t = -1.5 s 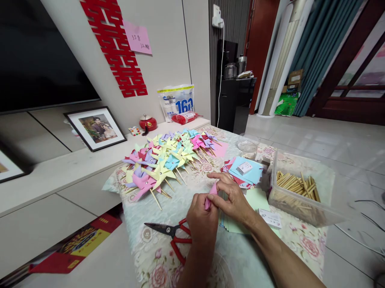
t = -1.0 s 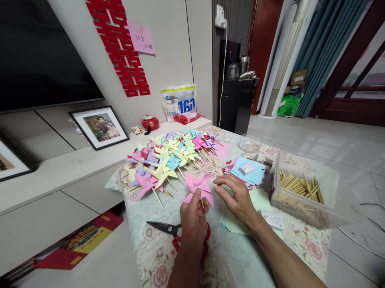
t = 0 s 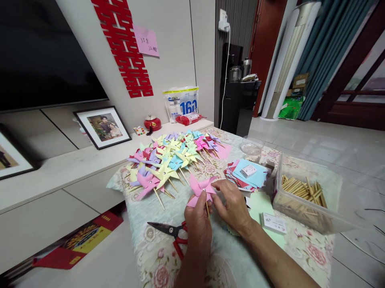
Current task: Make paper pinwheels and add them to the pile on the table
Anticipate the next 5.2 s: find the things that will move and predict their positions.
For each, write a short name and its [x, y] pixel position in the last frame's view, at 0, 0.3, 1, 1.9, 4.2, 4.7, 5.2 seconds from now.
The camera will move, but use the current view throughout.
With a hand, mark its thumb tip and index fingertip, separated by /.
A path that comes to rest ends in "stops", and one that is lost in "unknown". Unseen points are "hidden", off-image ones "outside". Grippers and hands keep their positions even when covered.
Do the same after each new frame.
pink paper pinwheel: [203, 190] [202, 190] [193, 187] [204, 176] [213, 140] stops
left hand: [207, 191]/[205, 194] [206, 190]/[205, 191] [196, 189]/[195, 194] [204, 190]/[193, 183] unknown
right hand: [214, 193]/[211, 188] [213, 192]/[210, 190] [211, 195]/[210, 199] [209, 210]/[209, 213] [220, 147]/[223, 145] [215, 138]/[214, 137] [231, 206]/[226, 210]

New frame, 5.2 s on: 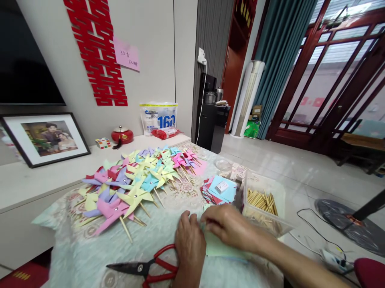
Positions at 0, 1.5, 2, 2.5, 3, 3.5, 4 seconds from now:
small white box with red print: [222, 186] [222, 186] [222, 186] [220, 187] [220, 183] [223, 171] [222, 176]
left hand: [193, 223]/[199, 218] [198, 215]/[204, 206] [198, 215]/[204, 206] [212, 209]/[211, 199] [217, 207]/[215, 196] [223, 209]/[220, 197] [223, 210]/[220, 197]
right hand: [208, 226]/[203, 230] [218, 177]/[219, 175] [222, 180]/[219, 178] [226, 191]/[221, 189] [224, 188]/[224, 186] [221, 173]/[224, 176] [224, 182]/[226, 180]

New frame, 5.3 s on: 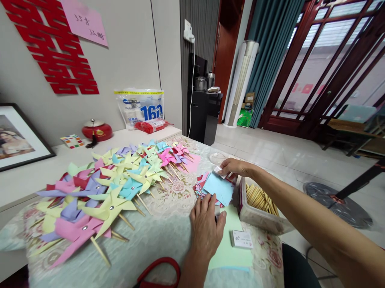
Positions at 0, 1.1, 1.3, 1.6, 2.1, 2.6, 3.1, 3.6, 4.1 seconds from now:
light blue paper square: [219, 189] [218, 188] [218, 189] [218, 188] [217, 189] [218, 192] [216, 196] [195, 193] [189, 200]
small white box with red print: [219, 171] [221, 167] [221, 168] [221, 167] [219, 170] [215, 174] [212, 181] [216, 180] hidden
left hand: [219, 212]/[215, 196] [215, 208]/[210, 194] [216, 208]/[209, 194] [216, 209]/[210, 194] [216, 210]/[210, 194] [216, 211]/[214, 196] [209, 209]/[214, 199] [188, 201]/[189, 193] [181, 202]/[178, 196]
right hand: [216, 176]/[221, 173] [218, 171]/[222, 168] [216, 172]/[222, 169] [217, 169]/[222, 167] [216, 172]/[219, 172] [215, 179]/[215, 179] [211, 184]/[213, 184] [220, 187]/[221, 184] [210, 196]/[207, 185]

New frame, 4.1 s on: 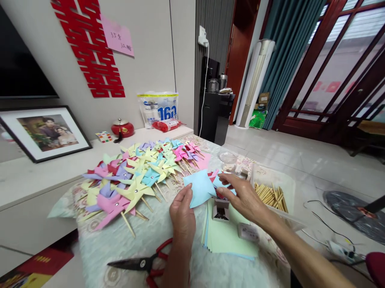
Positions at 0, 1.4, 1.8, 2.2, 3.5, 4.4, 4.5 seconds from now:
light blue paper square: [200, 188] outside outside outside outside outside outside
left hand: [193, 190]/[190, 185] outside outside outside outside outside outside
right hand: [219, 187]/[216, 177] outside outside outside outside outside outside

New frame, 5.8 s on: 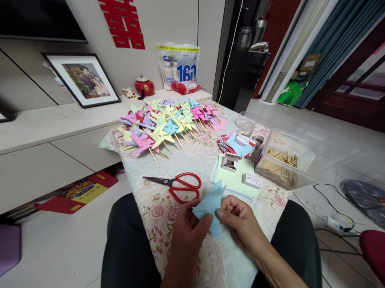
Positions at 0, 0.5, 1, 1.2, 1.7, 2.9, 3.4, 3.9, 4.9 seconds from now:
light blue paper square: [211, 207] [213, 211] [214, 213] [214, 212] [214, 210] [208, 207] [207, 213] [203, 210] [204, 214]
left hand: [210, 212]/[199, 202] [211, 213]/[200, 197] [215, 214]/[211, 212] [215, 213]/[213, 211] [212, 210]/[213, 217] [213, 218]/[211, 208] [211, 224]/[210, 204] [204, 217]/[200, 213] [202, 216]/[203, 213]
right hand: [217, 210]/[223, 216] [220, 205]/[220, 212] [221, 201]/[224, 214] [218, 205]/[222, 216] [216, 206]/[222, 215] [212, 207]/[209, 202] [210, 214]/[202, 199] [214, 203]/[210, 183] [212, 212]/[207, 216]

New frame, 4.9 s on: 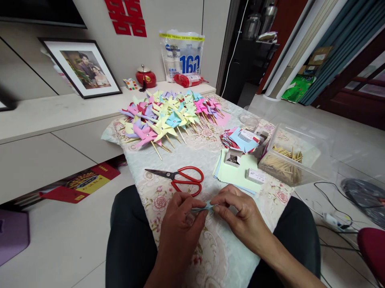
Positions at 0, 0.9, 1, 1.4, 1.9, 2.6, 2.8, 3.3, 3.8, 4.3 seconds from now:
light blue paper square: [207, 207] [206, 207] [207, 208] [205, 208] [205, 211] [207, 216] [210, 209] [206, 213] [205, 212] [204, 206]
left hand: [205, 209]/[206, 206] [205, 203]/[202, 199] [203, 203]/[201, 197] [201, 203]/[199, 198] [202, 202]/[201, 203] [205, 206]/[205, 209] [208, 209]/[209, 210] [208, 214]/[210, 217] [211, 215]/[208, 210] [198, 208]/[202, 209]
right hand: [215, 205]/[210, 209] [214, 207]/[209, 201] [213, 207]/[209, 200] [215, 209]/[212, 204] [213, 205]/[218, 212] [209, 207]/[210, 212] [210, 202]/[213, 211] [210, 204]/[213, 212] [211, 202]/[214, 211] [207, 207]/[211, 213]

